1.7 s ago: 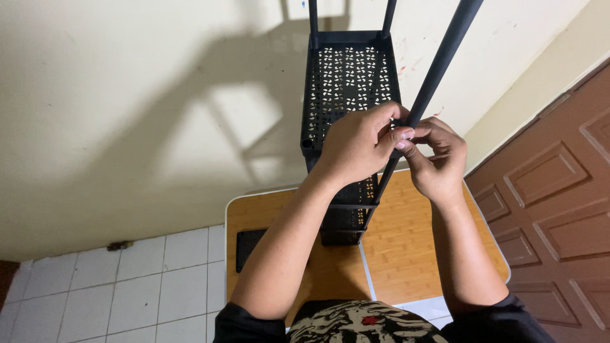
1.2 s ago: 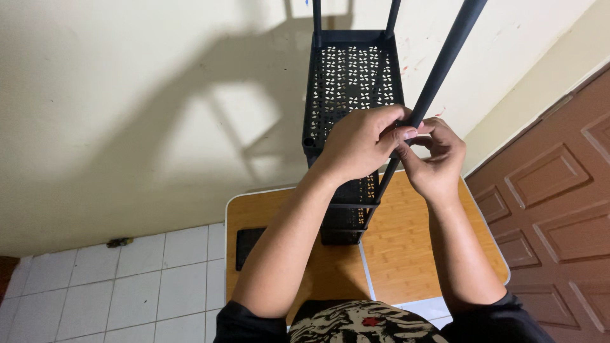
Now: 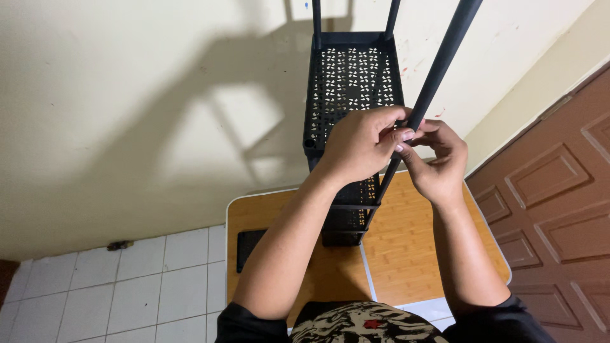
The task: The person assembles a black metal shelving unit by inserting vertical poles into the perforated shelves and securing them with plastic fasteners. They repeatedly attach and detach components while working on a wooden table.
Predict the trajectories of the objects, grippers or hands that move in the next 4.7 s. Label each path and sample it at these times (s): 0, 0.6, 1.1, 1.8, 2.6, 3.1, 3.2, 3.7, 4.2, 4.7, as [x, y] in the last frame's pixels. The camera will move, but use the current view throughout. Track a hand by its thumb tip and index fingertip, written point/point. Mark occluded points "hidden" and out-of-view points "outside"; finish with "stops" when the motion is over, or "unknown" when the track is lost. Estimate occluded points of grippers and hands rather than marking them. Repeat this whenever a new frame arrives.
left hand: [412, 131]/[418, 121] [414, 133]/[415, 124] [417, 134]/[418, 129] [419, 138]/[407, 133] [420, 137]/[407, 129] [413, 128]/[416, 110] [415, 128]/[413, 114] [413, 132]/[409, 124] stops

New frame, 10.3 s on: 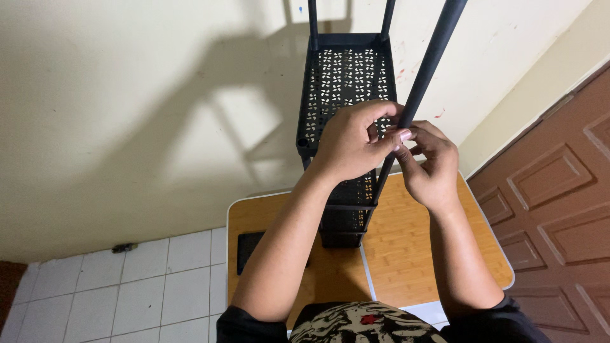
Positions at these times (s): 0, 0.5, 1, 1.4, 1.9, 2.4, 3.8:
black pole: [431, 60] [429, 61] [428, 61] [431, 61] [439, 59] [450, 62] [347, 74]
left hand: [410, 136]/[402, 123] [412, 133]/[400, 121] [411, 133]/[405, 121] [418, 136]/[403, 122] [417, 133]/[409, 125] [421, 130]/[414, 116] [313, 72]/[314, 49]
right hand: [393, 144]/[392, 133] [394, 142]/[394, 134] [395, 145]/[394, 134] [395, 146]/[396, 133] [399, 144]/[398, 135] [404, 138]/[399, 130] [393, 124]/[405, 112]

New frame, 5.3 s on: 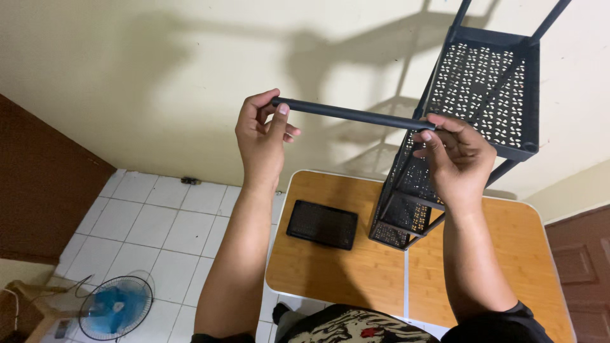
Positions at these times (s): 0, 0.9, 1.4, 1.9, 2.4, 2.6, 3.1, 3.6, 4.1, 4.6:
black pole: [353, 114] [359, 130] [356, 145] [349, 163] [341, 183] [338, 191] [338, 216] [336, 226] [331, 246] [331, 246]
left hand: [284, 104]/[278, 94] [296, 125]/[294, 115] [298, 139]/[295, 130] [298, 159]/[297, 153] [297, 178]/[295, 172] [298, 184]/[297, 181] [307, 203]/[305, 202] [306, 214]/[305, 211] [300, 205]/[296, 186] [297, 190]/[293, 167]
right hand: [426, 132]/[430, 116] [414, 146]/[417, 136] [405, 158]/[406, 152] [383, 179]/[392, 164] [365, 193]/[374, 178] [359, 197]/[367, 184] [353, 212]/[357, 207] [347, 221]/[348, 217] [342, 212]/[347, 204] [350, 205]/[356, 196]

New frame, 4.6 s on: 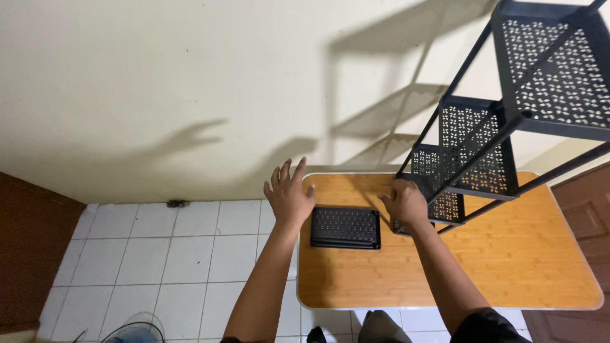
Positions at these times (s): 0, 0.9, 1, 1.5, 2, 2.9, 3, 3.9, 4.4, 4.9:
black tiered shelving unit: [481, 138] [481, 138] [481, 138] [481, 138] [435, 152] [439, 149] [440, 148] [427, 142] [428, 143] [421, 143]
left hand: [311, 187]/[302, 159] [379, 169]/[379, 135] [397, 170]/[401, 135] [466, 142]/[493, 111] [496, 140]/[494, 136] [525, 157]/[524, 144] [523, 154]/[524, 143] [547, 188]/[573, 151] [428, 37]/[406, 8] [429, 32]/[407, 14]
right hand: [377, 195]/[383, 183] [456, 182]/[464, 177] [493, 183]/[499, 181] [557, 152]/[586, 128] [546, 152]/[562, 146] [598, 132]/[591, 147] [602, 126]/[591, 143] outside outside [596, 163]/[602, 147]

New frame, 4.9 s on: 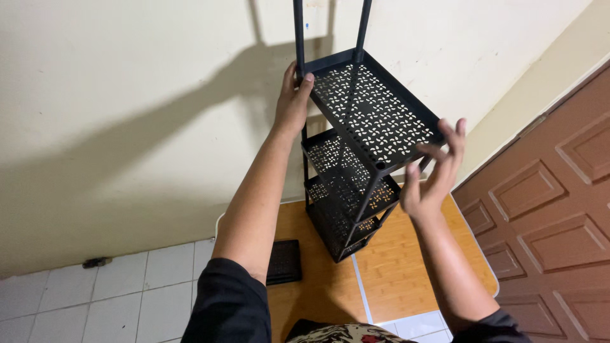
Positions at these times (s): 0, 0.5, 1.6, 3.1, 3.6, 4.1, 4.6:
black tiered shelving unit: [355, 160] [355, 164] [361, 154] [355, 157] [352, 157] [359, 152] [363, 149]
left hand: [312, 72]/[299, 59] [315, 87]/[298, 69] [358, 148]/[350, 130] [398, 156]/[390, 142] [387, 162]/[368, 158] [401, 171]/[373, 149] [402, 168]/[371, 150]
right hand: [414, 159]/[420, 148] [394, 172]/[411, 151] [426, 108]/[474, 70] [392, 154]/[394, 125] [395, 156]/[393, 132] [411, 138]/[395, 145] [410, 138]/[394, 144]

